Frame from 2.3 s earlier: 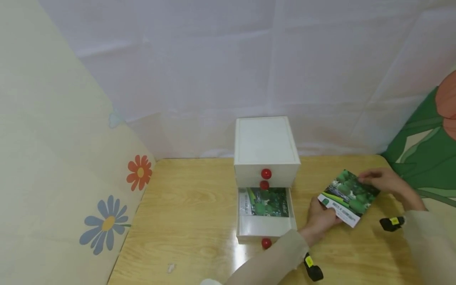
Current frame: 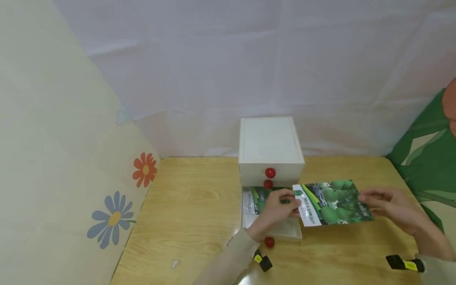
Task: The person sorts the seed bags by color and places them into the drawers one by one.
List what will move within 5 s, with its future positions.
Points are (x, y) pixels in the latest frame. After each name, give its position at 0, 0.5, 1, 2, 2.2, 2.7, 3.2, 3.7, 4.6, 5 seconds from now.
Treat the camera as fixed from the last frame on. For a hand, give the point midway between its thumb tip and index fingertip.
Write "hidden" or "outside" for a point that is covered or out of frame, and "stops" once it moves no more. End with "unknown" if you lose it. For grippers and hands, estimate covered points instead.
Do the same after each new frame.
green seed bag: (333, 203) (322, 205) (312, 207) (289, 210) (284, 211) (276, 210) (271, 212) (270, 214) stops
left hand: (304, 201) (293, 202) (283, 204) (261, 207) (257, 208) (249, 209) (246, 211) (245, 214) stops
right hand: (364, 201) (354, 205) (345, 207) (322, 211) (318, 212) (309, 213) (303, 216) (300, 218) stops

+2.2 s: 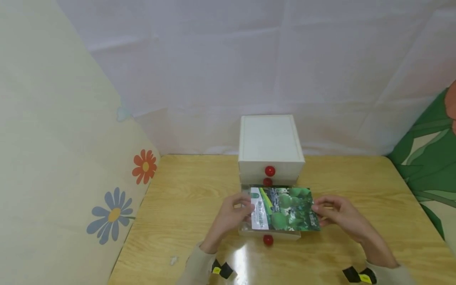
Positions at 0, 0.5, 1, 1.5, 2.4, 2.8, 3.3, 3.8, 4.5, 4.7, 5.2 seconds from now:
green seed bag: (284, 209) (275, 208) (270, 210) stops
left hand: (256, 206) (248, 207) (245, 209) (244, 212) (244, 213) (243, 213) (240, 206) (236, 186) (235, 163) (238, 159) (244, 155)
right hand: (317, 210) (308, 212) (302, 214) (299, 217) (297, 217) (297, 217) (294, 219) (280, 237) (267, 245) (268, 247) (267, 252)

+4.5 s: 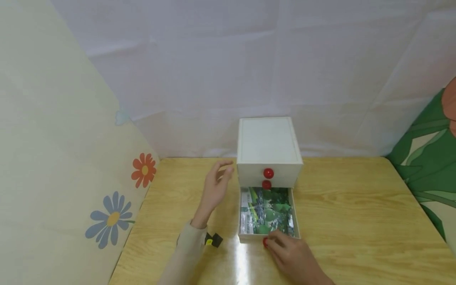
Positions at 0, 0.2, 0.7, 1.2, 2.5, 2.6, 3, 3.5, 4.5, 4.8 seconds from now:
white drawer with red knob: (268, 217) (268, 217) (268, 217) (268, 217) (268, 211) (268, 211) (268, 210) (269, 208) (268, 204) (268, 203)
left hand: (234, 166) (237, 161) (242, 157) stops
right hand: (267, 248) (267, 249) (266, 255) (267, 253) (266, 243) (266, 243) (266, 240) (266, 237) (266, 228) (265, 226)

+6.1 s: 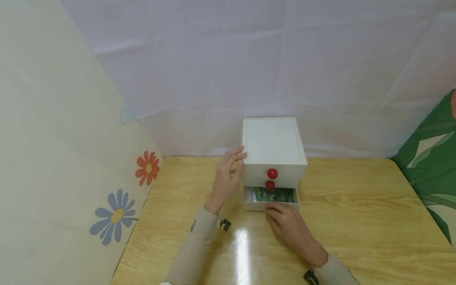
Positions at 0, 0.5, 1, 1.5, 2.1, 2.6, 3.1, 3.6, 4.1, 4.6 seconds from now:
right hand: (269, 216) (269, 211) (268, 208) (269, 206) (270, 203) stops

